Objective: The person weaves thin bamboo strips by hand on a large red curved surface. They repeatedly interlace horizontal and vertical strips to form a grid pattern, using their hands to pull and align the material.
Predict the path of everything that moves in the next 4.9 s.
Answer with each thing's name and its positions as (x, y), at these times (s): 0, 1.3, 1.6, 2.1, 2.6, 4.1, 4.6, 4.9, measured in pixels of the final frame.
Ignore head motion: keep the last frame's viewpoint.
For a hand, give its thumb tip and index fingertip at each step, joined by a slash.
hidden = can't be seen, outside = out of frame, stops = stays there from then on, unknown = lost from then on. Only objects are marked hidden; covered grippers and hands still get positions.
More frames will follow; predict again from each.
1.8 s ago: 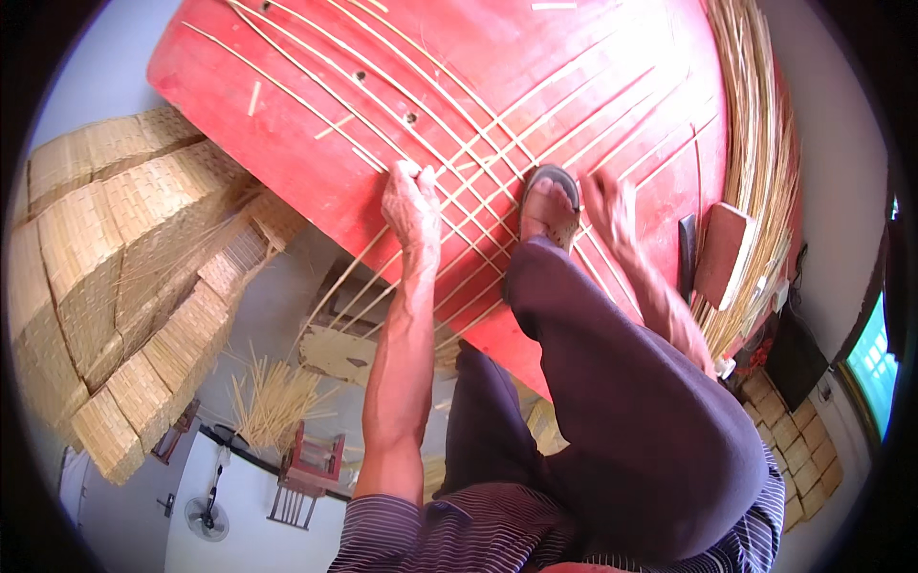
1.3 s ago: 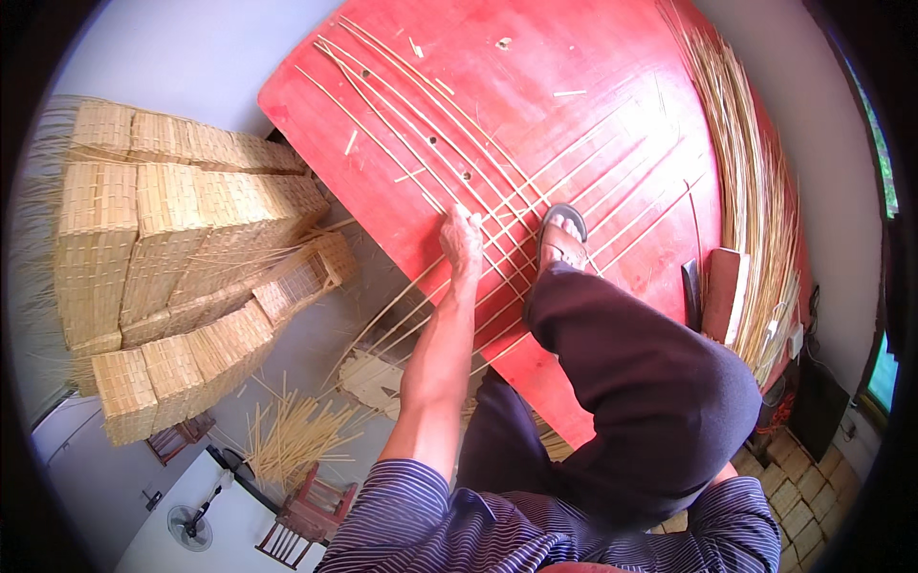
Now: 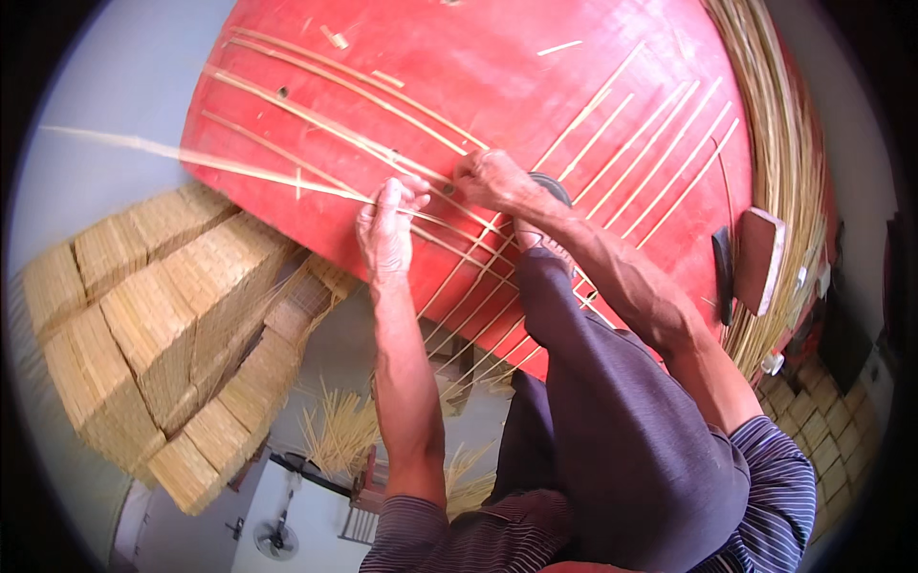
long pale bamboo strip: (402, 115) (450, 147) (452, 148) (454, 150) hidden (460, 154) stops
long pale bamboo strip: (380, 152) (476, 165) (481, 164) (483, 166) hidden (494, 173) stops
long pale bamboo strip: (351, 195) (420, 201) (422, 201) (423, 202) hidden (427, 209) stops
left hand: (390, 182)/(403, 177) (372, 137)/(383, 112) (379, 133)/(393, 113) (374, 135)/(391, 116) unknown
right hand: (466, 183)/(458, 183) (754, 167)/(755, 166) (766, 181)/(764, 182) (767, 187)/(766, 190) (755, 181)/(755, 185) (822, 225)/(822, 230) (826, 225)/(825, 233) (831, 224)/(828, 231)

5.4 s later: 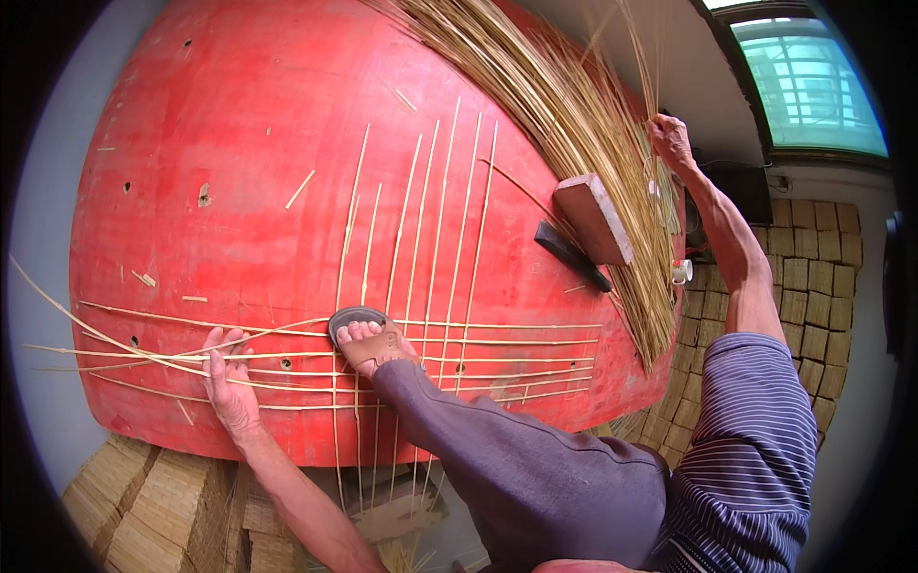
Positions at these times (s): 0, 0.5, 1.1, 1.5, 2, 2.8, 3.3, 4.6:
thin bamboo strip: hidden hidden (436, 175) (436, 175) (413, 173) (244, 327) (285, 346) (295, 336)
very thin pale bamboo strip: hidden hidden (450, 130) (466, 158) stops
long pale bamboo strip: (275, 329) (273, 332) (288, 312) (274, 331) (276, 331) (270, 332) (243, 334) (243, 334)
long pale bamboo strip: (284, 355) (285, 356) (276, 350) (258, 362) (258, 367) (234, 367) stops
long pale bamboo strip: (280, 387) (281, 389) (291, 376) (279, 389) (277, 390) (275, 394) (242, 389) (242, 389)
left hand: (210, 354)/(216, 329) (208, 356)/(215, 332) (208, 339)/(220, 309) (167, 375)/(196, 329) (177, 372)/(199, 334) (194, 375)/(192, 359) (271, 416)/(269, 407) (292, 425)/(293, 419)
right hand: (648, 120)/(650, 131) (606, 94)/(609, 109) (374, 91)/(386, 101) (295, 208)/(316, 195) (478, 180)/(481, 179) (309, 299)/(318, 293) (308, 213)/(315, 210) (328, 162)/(336, 143)

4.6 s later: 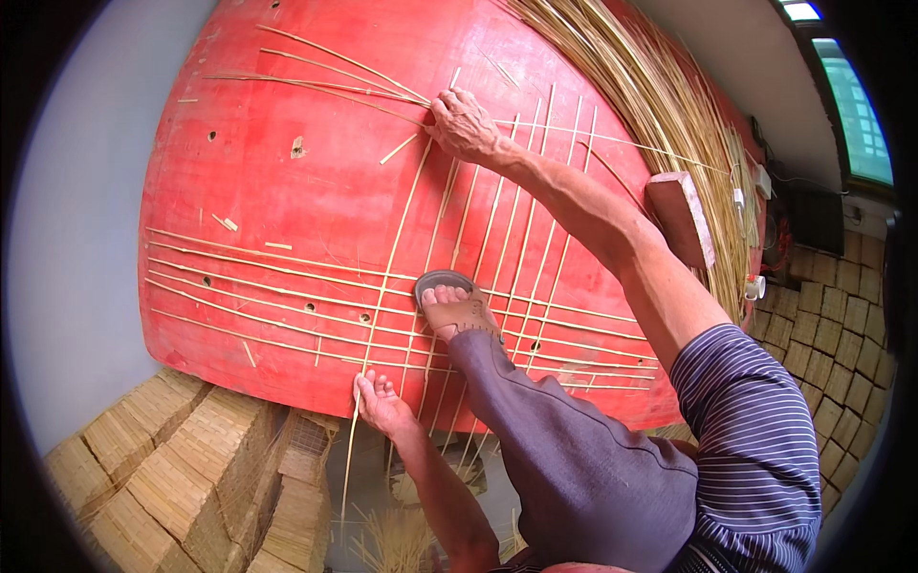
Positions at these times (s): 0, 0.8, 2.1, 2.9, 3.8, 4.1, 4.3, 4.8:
thin bamboo strip: (383, 291) (396, 265) stops
very thin pale bamboo strip: (602, 138) (602, 138) (602, 138) (602, 138) (649, 58) hidden hidden hidden
thin bamboo strip: (419, 97) (419, 97) (419, 97) (419, 97) (419, 97) (419, 97) (419, 97) (473, 137)
long pale bamboo strip: (327, 299) (327, 299) (327, 299) (310, 312) (337, 297) stops
long pale bamboo strip: (318, 334) (318, 334) (318, 334) (324, 342) (333, 342) stops
long pale bamboo strip: (313, 351) (313, 351) (294, 358) (318, 357) (329, 359) stops
left hand: (358, 379)/(359, 372) (361, 387)/(367, 384) (322, 360)/(318, 356) (277, 315)/(275, 291) (238, 308)/(237, 283) (250, 303)/(249, 279) (244, 310)/(245, 285) (232, 317)/(239, 292)
right hand: (428, 127)/(438, 108) (405, 218)/(405, 210) (359, 290)/(362, 286) (363, 290)/(362, 289) (657, 56)/(657, 60) (691, 97)/(692, 97) (680, 140)/(683, 142) (565, 177)/(569, 178)

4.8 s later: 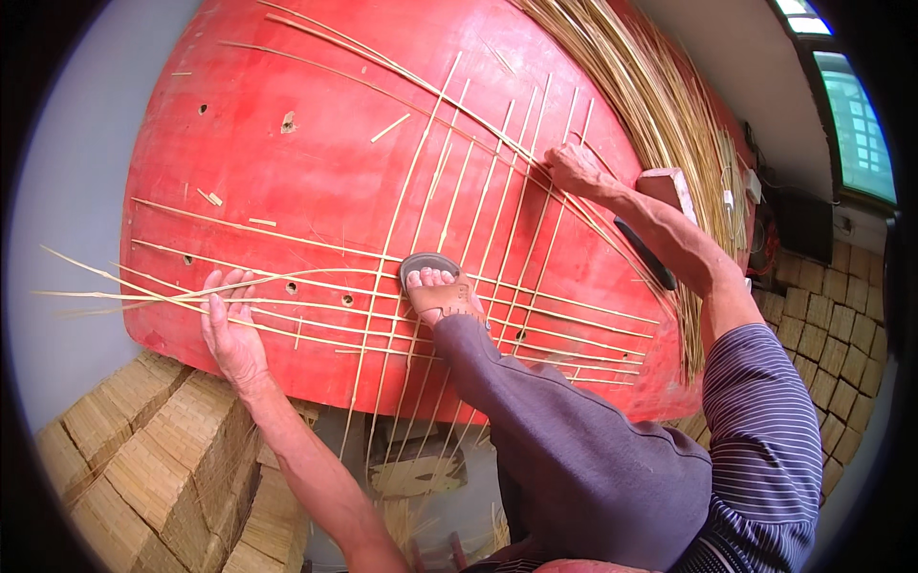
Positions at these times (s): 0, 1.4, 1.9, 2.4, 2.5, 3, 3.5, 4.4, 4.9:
thin bamboo strip: (466, 113) (301, 281) (270, 211) (317, 225) (318, 229) (337, 224) (326, 226) (332, 291) (337, 302)
long pale bamboo strip: (323, 271) (318, 276) (305, 283) stops
long pale bamboo strip: (316, 324) (307, 345) (297, 319) stops
long pale bamboo strip: (313, 340) (296, 309) (293, 342) stops
left hand: (209, 296)/(217, 270) (216, 284)/(217, 273) (208, 334)/(213, 328) (272, 364)/(265, 359) (271, 375)/(264, 371) (283, 382)/(281, 383) (274, 401)/(280, 396) (333, 360)/(318, 349) (339, 359)/(326, 350)
right hand: (554, 167)/(557, 168) (413, 274)/(407, 272) (376, 105)/(380, 103) (370, 146)/(369, 135) (368, 158)/(365, 145) (375, 176)/(373, 165) (348, 186)/(352, 176) (363, 218)/(366, 212) (364, 217)/(364, 210)

